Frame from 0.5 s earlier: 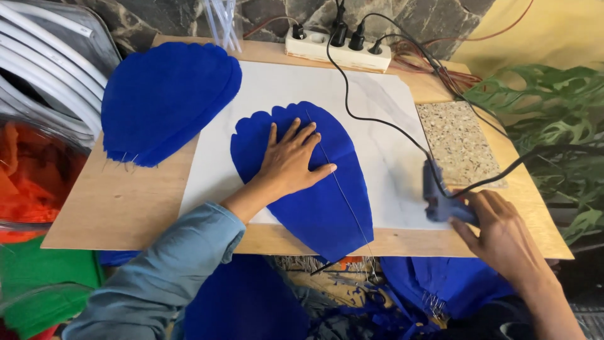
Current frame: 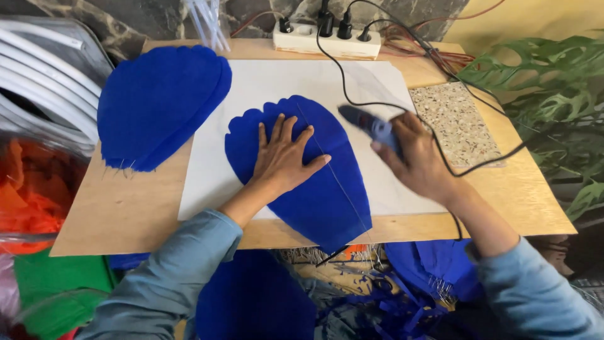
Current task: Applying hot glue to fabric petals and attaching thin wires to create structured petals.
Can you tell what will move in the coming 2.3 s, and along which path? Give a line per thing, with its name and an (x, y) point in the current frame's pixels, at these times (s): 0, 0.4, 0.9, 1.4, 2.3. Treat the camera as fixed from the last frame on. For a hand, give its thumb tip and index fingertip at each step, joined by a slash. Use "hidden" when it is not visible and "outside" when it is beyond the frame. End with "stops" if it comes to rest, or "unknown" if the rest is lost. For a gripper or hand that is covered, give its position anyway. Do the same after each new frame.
blue hot glue gun: (374, 127) (354, 82) (327, 79) (324, 84) (322, 84)
right hand: (373, 148)/(384, 136) (351, 95)/(354, 109) (328, 97)/(337, 110) (318, 96)/(341, 112) (317, 97)/(348, 111)

